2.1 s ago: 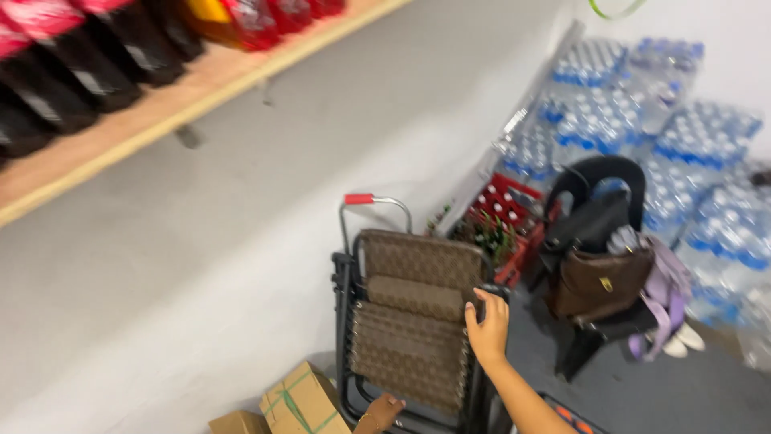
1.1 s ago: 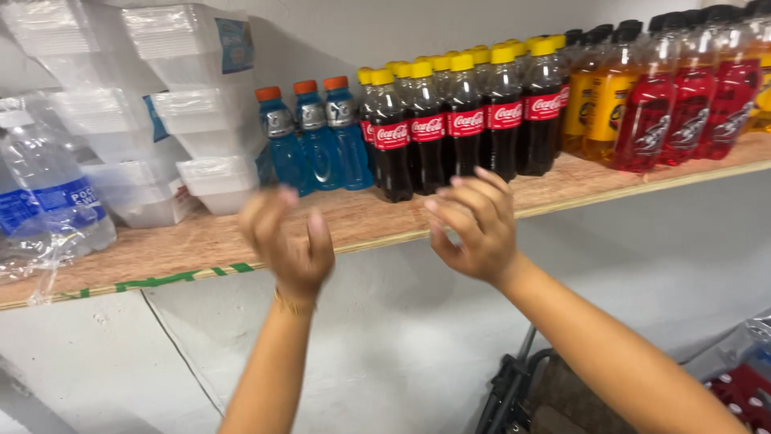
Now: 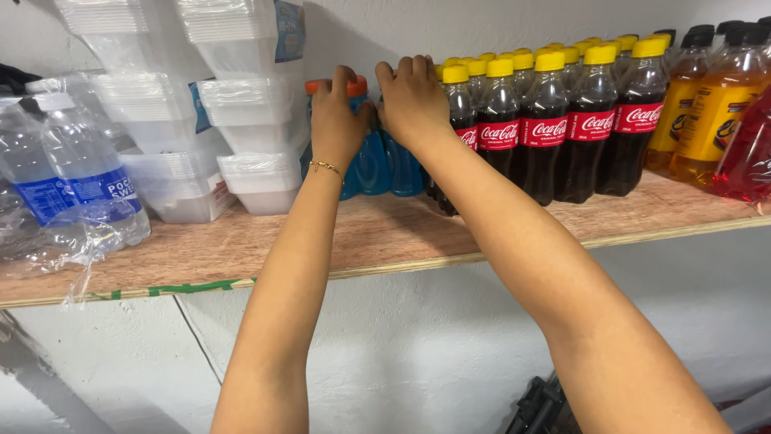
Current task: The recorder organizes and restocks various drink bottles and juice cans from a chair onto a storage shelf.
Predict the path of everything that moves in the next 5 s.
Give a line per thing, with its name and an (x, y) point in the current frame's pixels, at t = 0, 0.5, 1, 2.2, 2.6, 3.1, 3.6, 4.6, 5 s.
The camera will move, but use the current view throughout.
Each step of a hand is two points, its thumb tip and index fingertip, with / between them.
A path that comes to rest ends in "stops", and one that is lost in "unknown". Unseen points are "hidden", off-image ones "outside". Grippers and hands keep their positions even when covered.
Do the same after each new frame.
blue sports drink bottle with orange cap: (367, 151) (363, 144) (428, 178) outside outside outside outside outside outside
blue sports drink bottle with orange cap: (404, 157) (401, 144) (478, 173) outside outside outside outside outside outside
left hand: (367, 108)/(354, 78) (367, 104)/(340, 86) (421, 99)/(408, 85) outside outside outside outside outside outside
right hand: (385, 105)/(387, 73) (377, 107)/(399, 65) (465, 116)/(495, 79) outside outside outside outside outside outside

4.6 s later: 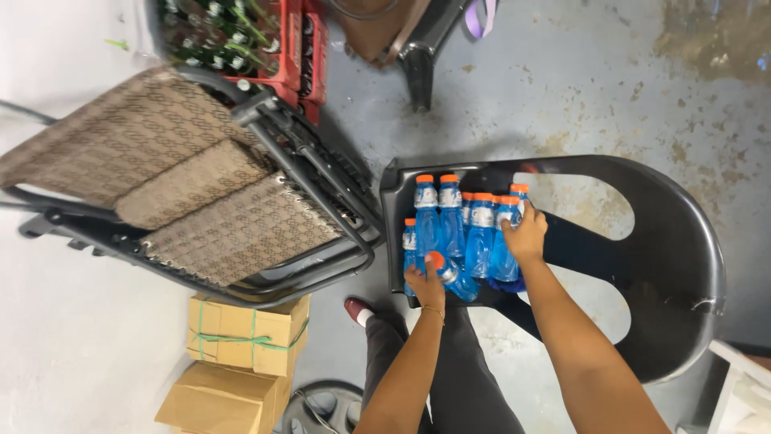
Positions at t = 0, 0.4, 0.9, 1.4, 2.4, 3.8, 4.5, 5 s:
blue sports drink bottle with orange cap: (454, 277) (483, 286) stops
blue sports drink bottle with orange cap: (506, 241) (534, 260) stops
blue sports drink bottle with orange cap: hidden hidden hidden hidden outside outside (445, 344) (513, 285)
left hand: (436, 257)/(412, 261) (389, 279)/(380, 286) outside unknown
right hand: (502, 221)/(527, 198) (486, 223)/(502, 196) (290, 325)/(272, 309) outside unknown

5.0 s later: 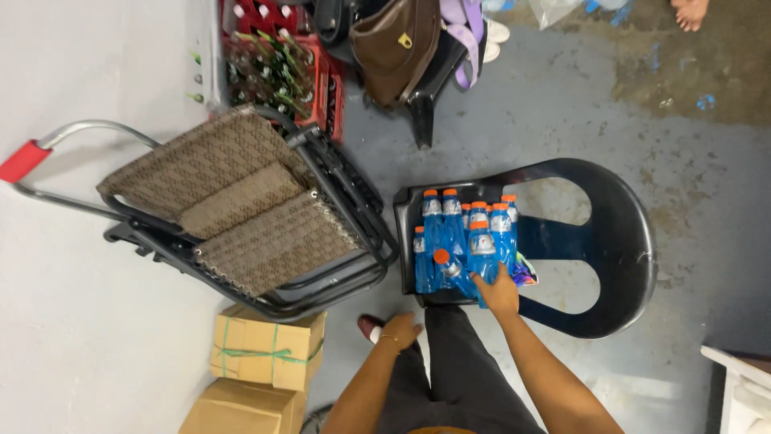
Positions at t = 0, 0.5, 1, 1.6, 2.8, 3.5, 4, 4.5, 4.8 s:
blue sports drink bottle with orange cap: (484, 256) (478, 227) (474, 212) (477, 185) (486, 171) hidden hidden hidden hidden
left hand: (426, 322)/(416, 310) (383, 320)/(378, 323) (390, 325)/(384, 326) (388, 326)/(383, 327) (392, 334)/(385, 336) (340, 373)/(304, 378) (224, 430)/outside outside unknown
right hand: (471, 274)/(502, 261) (469, 240)/(496, 229) (462, 233)/(490, 215) (482, 209)/(497, 178) (499, 192)/(503, 162) (401, 191)/(384, 176) (252, 240)/(215, 235) outside unknown

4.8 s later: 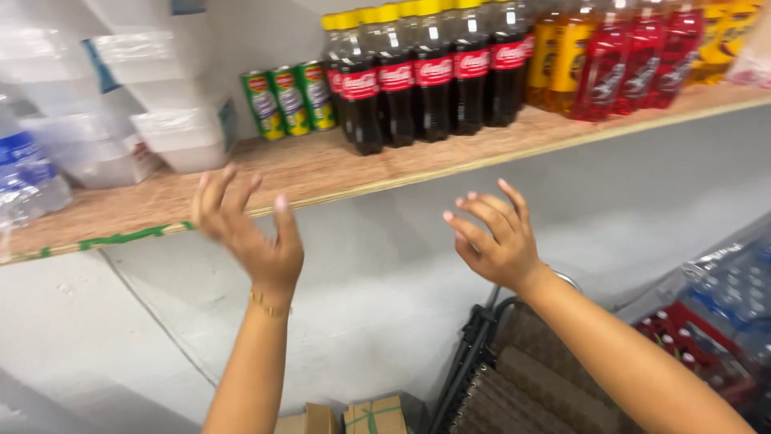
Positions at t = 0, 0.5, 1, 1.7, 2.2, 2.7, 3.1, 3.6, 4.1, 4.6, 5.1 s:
green Del Monte juice can: (263, 105) (276, 112) (284, 114) (277, 116) (314, 99) (623, 232) outside outside outside outside outside
green Del Monte juice can: (290, 100) (295, 102) (309, 110) (315, 107) (362, 108) (683, 266) outside outside outside outside outside
left hand: (280, 198)/(257, 180) (278, 87)/(266, 57) (282, 100)/(262, 62) (286, 91)/(245, 61) (302, 42)/(304, 49) (585, 180)/(603, 188) outside outside outside outside outside
right hand: (462, 227)/(449, 215) (292, 96)/(274, 55) (312, 98)/(296, 60) (298, 96)/(297, 54) (341, 70)/(350, 56) (695, 225)/(725, 191) outside outside outside outside outside

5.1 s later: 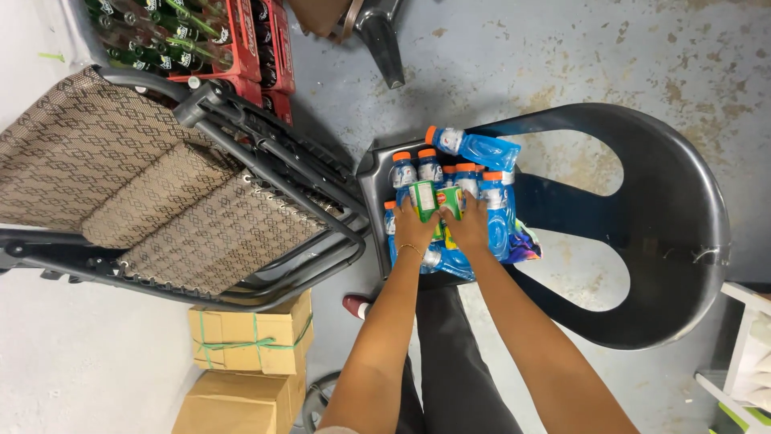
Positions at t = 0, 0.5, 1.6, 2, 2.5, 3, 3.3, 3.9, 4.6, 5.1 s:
green Del Monte juice can: (426, 210) (428, 209) (474, 321) stops
green Del Monte juice can: (451, 215) (454, 214) (498, 339) stops
left hand: (441, 214)/(406, 195) (438, 208)/(404, 195) (276, 352)/(266, 337) outside unknown
right hand: (441, 209)/(467, 189) (447, 210)/(472, 188) (257, 343)/(242, 325) outside unknown

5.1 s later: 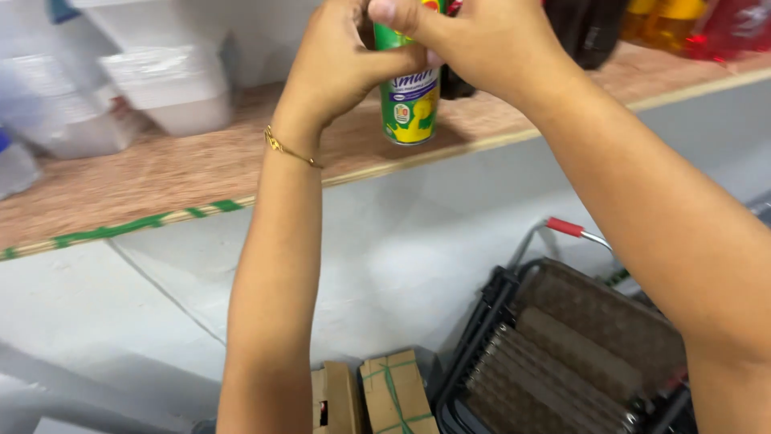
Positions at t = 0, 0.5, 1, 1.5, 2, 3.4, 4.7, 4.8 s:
green Del Monte juice can: (410, 75) (721, 223) outside outside outside outside stops
left hand: (429, 62)/(419, 23) outside outside outside outside outside outside outside
right hand: (383, 6)/(404, 9) outside outside outside outside outside outside outside

